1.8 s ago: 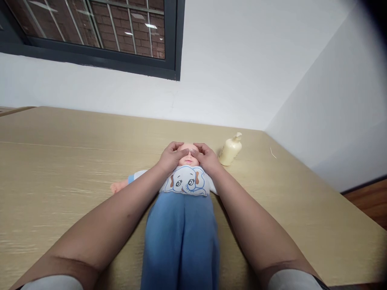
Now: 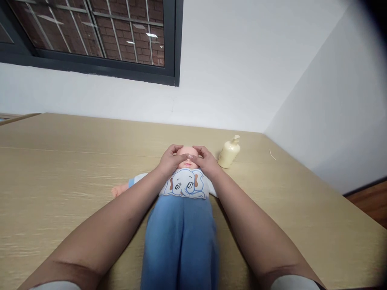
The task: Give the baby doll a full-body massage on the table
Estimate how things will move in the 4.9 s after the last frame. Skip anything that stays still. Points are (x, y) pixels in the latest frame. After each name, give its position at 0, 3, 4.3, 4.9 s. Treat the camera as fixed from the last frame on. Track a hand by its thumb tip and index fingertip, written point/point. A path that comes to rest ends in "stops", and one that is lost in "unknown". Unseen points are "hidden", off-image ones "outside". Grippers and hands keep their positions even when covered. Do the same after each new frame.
left hand: (189, 155)/(183, 148) (186, 164)/(186, 151) (183, 162)/(188, 151) (189, 168)/(184, 150)
right hand: (189, 156)/(192, 148) (195, 162)/(193, 148) (196, 158)/(193, 148) (187, 169)/(193, 145)

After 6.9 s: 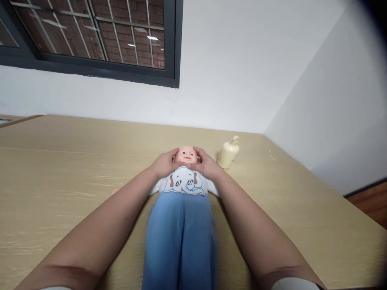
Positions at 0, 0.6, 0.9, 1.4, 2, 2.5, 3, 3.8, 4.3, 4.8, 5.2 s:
left hand: (188, 165)/(186, 152) (187, 163)/(188, 153) (182, 155)/(185, 151) (190, 165)/(187, 152) (182, 158)/(184, 151) (181, 151)/(179, 150) (213, 135)/(211, 140) (224, 125)/(227, 136) (204, 131)/(212, 136) (168, 133)/(185, 136) (171, 133)/(187, 135)
right hand: (187, 166)/(193, 147) (191, 163)/(192, 147) (194, 157)/(193, 148) (187, 167)/(192, 149) (194, 161)/(193, 147) (202, 148)/(198, 148) (242, 144)/(236, 133) (235, 145)/(232, 134) (237, 140)/(233, 130) (166, 173)/(171, 150) (161, 182)/(170, 147)

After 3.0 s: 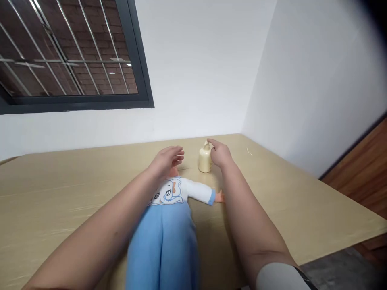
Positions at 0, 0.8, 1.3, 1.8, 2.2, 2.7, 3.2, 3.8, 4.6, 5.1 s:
left hand: (181, 147)/(182, 150) (192, 135)/(200, 143) (175, 143)/(186, 147) (143, 152)/(161, 151) (144, 152)/(161, 151) (127, 150)/(149, 148) (131, 148)/(152, 147) (143, 151)/(162, 152) unknown
right hand: (214, 148)/(208, 139) (209, 150)/(205, 140) (207, 145)/(203, 137) (141, 190)/(147, 167) (135, 200)/(144, 165) (128, 204)/(133, 169) (136, 194)/(148, 162) (137, 190)/(152, 160) unknown

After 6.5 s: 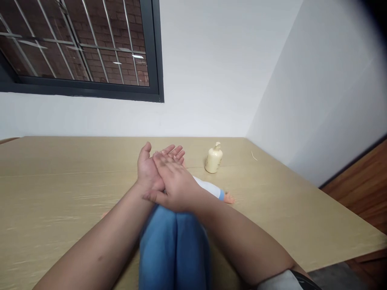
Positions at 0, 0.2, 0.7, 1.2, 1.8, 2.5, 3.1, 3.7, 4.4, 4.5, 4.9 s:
baby doll in blue and white outfit: (175, 217) (175, 217) (175, 217) (175, 217) (173, 205) stops
left hand: (148, 140)/(169, 140) (136, 138)/(162, 140) (141, 137)/(169, 139) (158, 165)/(163, 169) (163, 183)/(167, 181) (163, 192)/(169, 181) (184, 221)/(192, 190) (164, 186)/(170, 177) (164, 186)/(170, 177) (164, 186)/(170, 177) (162, 184)/(166, 177)
right hand: (140, 198)/(154, 156) (140, 195)/(155, 158) (134, 209)/(145, 160) (163, 206)/(157, 180) (162, 262)/(148, 220) (188, 180)/(183, 179) (187, 181)/(182, 183) (189, 180)/(182, 177) (167, 230)/(159, 199) (174, 212)/(167, 187) (186, 182)/(182, 183)

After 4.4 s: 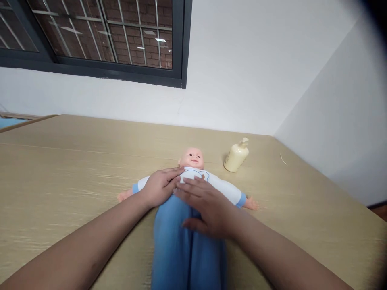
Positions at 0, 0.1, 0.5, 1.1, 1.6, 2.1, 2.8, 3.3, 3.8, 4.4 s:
left hand: (180, 178)/(187, 170) (180, 178)/(187, 170) (179, 176)/(183, 169) (205, 252)/(218, 213) (185, 184)/(192, 173) (180, 178)/(185, 169) (180, 177)/(185, 169) (206, 256)/(223, 223) (190, 201)/(200, 179) (179, 175)/(182, 167)
right hand: (183, 226)/(175, 192) (190, 209)/(184, 180) (204, 178)/(199, 177) (205, 176)/(200, 180) (205, 176)/(200, 182) (180, 258)/(164, 238) (206, 175)/(200, 171) (207, 173)/(204, 177) (207, 173)/(204, 176) (198, 192)/(192, 176)

